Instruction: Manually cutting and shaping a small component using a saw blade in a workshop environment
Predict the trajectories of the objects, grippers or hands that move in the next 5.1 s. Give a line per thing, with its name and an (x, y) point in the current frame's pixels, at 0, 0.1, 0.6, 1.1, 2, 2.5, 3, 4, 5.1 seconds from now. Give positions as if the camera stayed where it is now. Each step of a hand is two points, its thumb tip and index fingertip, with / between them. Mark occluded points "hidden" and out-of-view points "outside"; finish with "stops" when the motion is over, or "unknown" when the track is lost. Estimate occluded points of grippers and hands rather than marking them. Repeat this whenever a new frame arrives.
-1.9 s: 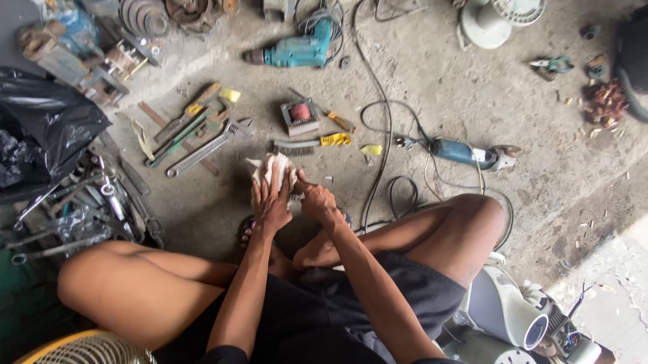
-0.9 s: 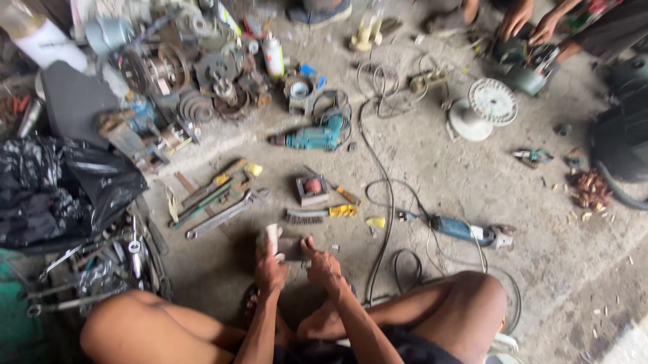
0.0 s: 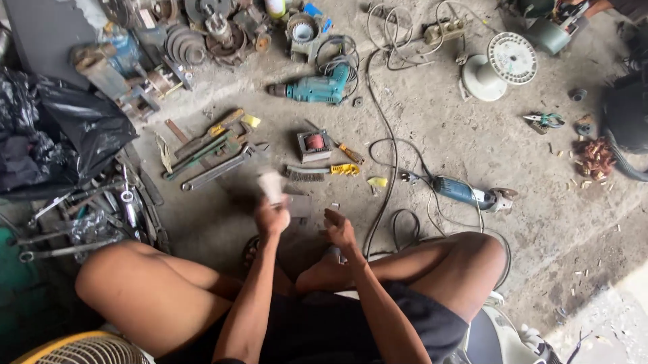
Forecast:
beige cloth rag: (270, 187) (292, 200) (304, 214) (299, 256) (233, 234) (233, 234) (233, 234) (237, 226) (237, 214)
rusty metal block: (298, 206) (298, 206) (298, 206) (298, 206) (311, 220) (304, 227) (296, 226) stops
yellow-handled wire brush: (323, 171) (323, 171) (323, 171) (309, 190) (449, 213) (462, 218) (366, 199) (372, 187) (343, 176)
left hand: (286, 203)/(275, 198) (298, 215)/(296, 194) (294, 236)/(299, 210) (292, 262)/(286, 264) (304, 235)/(291, 219) (288, 224)/(283, 227) (290, 239)/(285, 234) (271, 248)/(247, 215) (230, 205)/(228, 196)
right hand: (323, 221)/(324, 211) (324, 225)/(324, 215) (336, 221)/(333, 195) (329, 225)/(333, 214) (358, 258)/(361, 244) (356, 257)/(361, 242) (320, 255)/(318, 223) (329, 247)/(322, 217) (314, 237)/(311, 213)

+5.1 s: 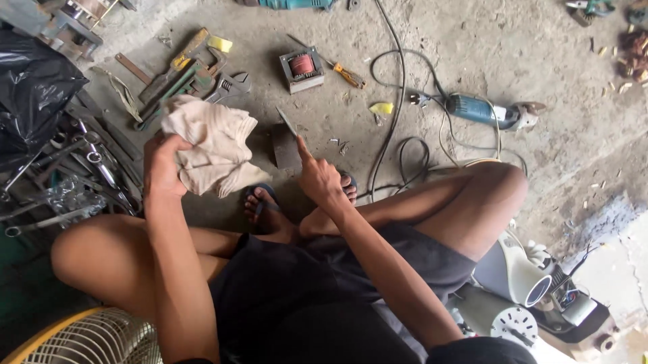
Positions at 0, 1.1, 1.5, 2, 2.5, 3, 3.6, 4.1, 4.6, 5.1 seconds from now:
beige cloth rag: (213, 145) (238, 159) (243, 161) (247, 173) (256, 189) (250, 178) (257, 173) (283, 168) (285, 155) (296, 213)
yellow-handled wire brush: (298, 136) (300, 144) (294, 140) (293, 175) (301, 176) (298, 150) (303, 167) (363, 169) (359, 164) (347, 166)
left hand: (192, 141)/(189, 128) (246, 138)/(227, 138) (245, 136)/(226, 136) (240, 157)/(232, 157) (252, 173)/(240, 158) (249, 163)/(236, 148) (256, 160)/(244, 144) (302, 173)/(296, 147) (284, 154)/(273, 129) (307, 216)/(302, 207)
right hand: (307, 169)/(300, 138) (311, 178)/(301, 143) (305, 179)/(298, 141) (309, 212)/(299, 177) (312, 212)/(306, 178) (309, 186)/(302, 152) (313, 204)/(306, 174) (360, 192)/(364, 169) (359, 186)/(361, 164) (348, 191)/(349, 167)

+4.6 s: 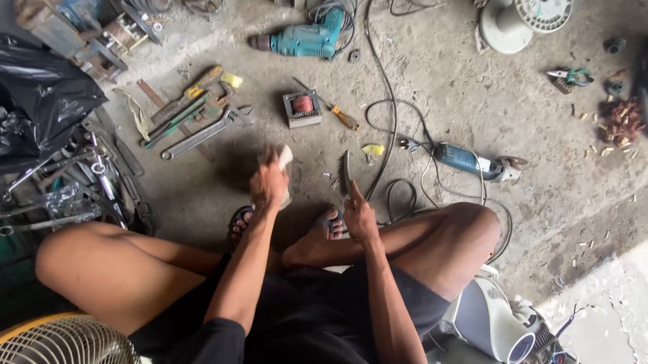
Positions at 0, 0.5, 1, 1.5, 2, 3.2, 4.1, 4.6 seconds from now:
beige cloth rag: (282, 172) (288, 228) (217, 204) (103, 172) (97, 188) stops
yellow-handled wire brush: (349, 183) (338, 183) (283, 165) (293, 193) (294, 170) (286, 155) (290, 162) (295, 175)
yellow sandpaper scrap: (232, 80) (232, 80) (232, 80) (232, 80) (232, 80) (245, 76) (244, 171) (249, 169)
left hand: (281, 170)/(274, 147) (297, 230)/(294, 222) (210, 179)/(206, 183) (81, 152)/(67, 148) (122, 141)/(103, 134) (250, 94)/(249, 94) (246, 172)/(237, 170) (252, 172)/(243, 171)
right hand: (348, 203)/(352, 184) (337, 206)/(339, 185) (288, 189)/(284, 166) (306, 226)/(298, 195) (304, 200)/(298, 170) (288, 180)/(287, 158) (300, 194)/(293, 166) (308, 206)/(298, 177)

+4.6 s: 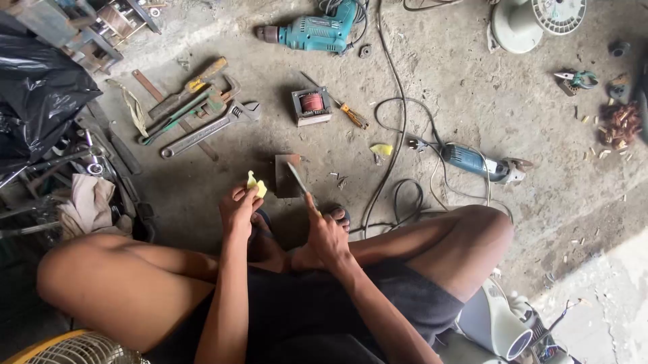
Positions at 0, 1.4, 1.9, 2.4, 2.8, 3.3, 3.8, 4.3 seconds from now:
yellow-handled wire brush: (306, 192) (301, 164) (311, 194) (355, 189) (366, 192) (360, 191) (354, 193) (304, 175)
yellow sandpaper scrap: (256, 185) (260, 176) (269, 175) (291, 160) (308, 172) (285, 175) (261, 179) (235, 182)
left hand: (258, 186)/(247, 183) (262, 175)/(251, 174) (266, 180)/(260, 177) (296, 165)/(295, 160) (299, 183)/(305, 171) (322, 200)/(332, 193) (310, 192)/(315, 190) (230, 179)/(228, 173)
right hand: (319, 225)/(310, 195) (311, 198)/(303, 166) (321, 226)/(315, 203) (358, 214)/(357, 192) (369, 213)/(368, 192) (366, 215)/(363, 194) (359, 214)/(357, 194) (315, 206)/(303, 177)

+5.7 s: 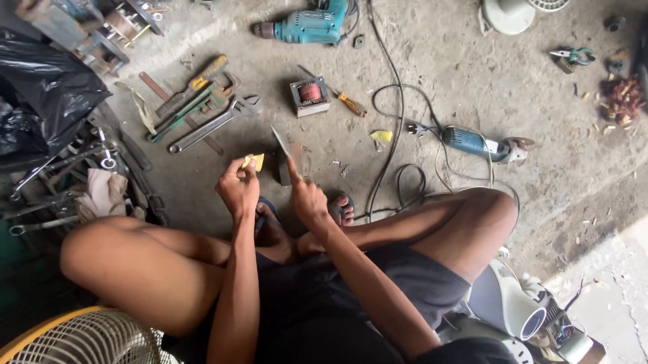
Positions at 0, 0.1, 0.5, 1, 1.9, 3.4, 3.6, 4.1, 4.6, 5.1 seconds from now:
rusty metal block: (291, 163) (291, 163) (291, 163) (291, 163) (287, 149) (281, 137) (284, 147) (284, 147) (288, 141) (286, 142)
yellow-handled wire brush: (290, 158) (293, 188) (297, 181) (312, 180) (335, 162) (301, 135) (309, 174) (311, 170) stops
yellow sandpaper scrap: (254, 162) (253, 163) (246, 164) (269, 185) (307, 195) (307, 195) (307, 195) (290, 167) (272, 140) (272, 140)
left hand: (252, 163)/(252, 158) (251, 165)/(250, 159) (247, 164)/(244, 160) (270, 187)/(270, 181) (272, 169)/(277, 140) (264, 144)/(264, 141) (292, 185)/(292, 187) (290, 195)/(289, 193) (272, 146)/(270, 145) (269, 145)/(268, 146)
right hand: (297, 187)/(291, 160) (304, 219)/(296, 192) (310, 210)/(300, 186) (324, 204)/(316, 185) (338, 177)/(346, 175) (299, 153)/(313, 157) (308, 189)/(324, 196) (313, 186)/(327, 191) stops

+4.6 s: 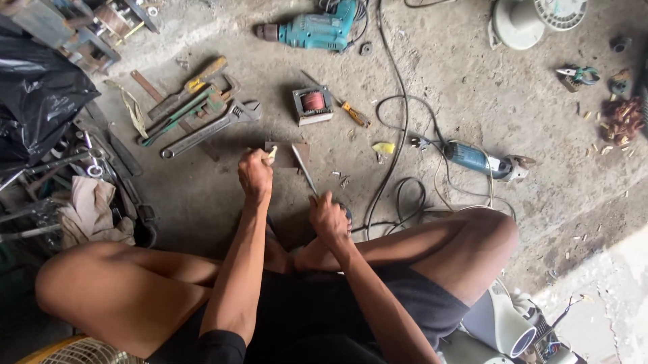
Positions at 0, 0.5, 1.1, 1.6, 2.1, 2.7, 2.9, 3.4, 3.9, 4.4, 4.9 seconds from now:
yellow-handled wire brush: (311, 183) (311, 185) (305, 173) (310, 183) (310, 183) (309, 162) (310, 170) (304, 168) (300, 168) (298, 169) (293, 169)
right hand: (310, 201)/(325, 204) (314, 203)/(329, 205) (306, 190)/(320, 197) (310, 200)/(323, 206) (311, 201)/(325, 206) (309, 182)/(323, 185) (312, 189)/(327, 187) (303, 186)/(319, 183) (302, 189)/(315, 189) (297, 186)/(315, 179) (291, 186)/(305, 193)

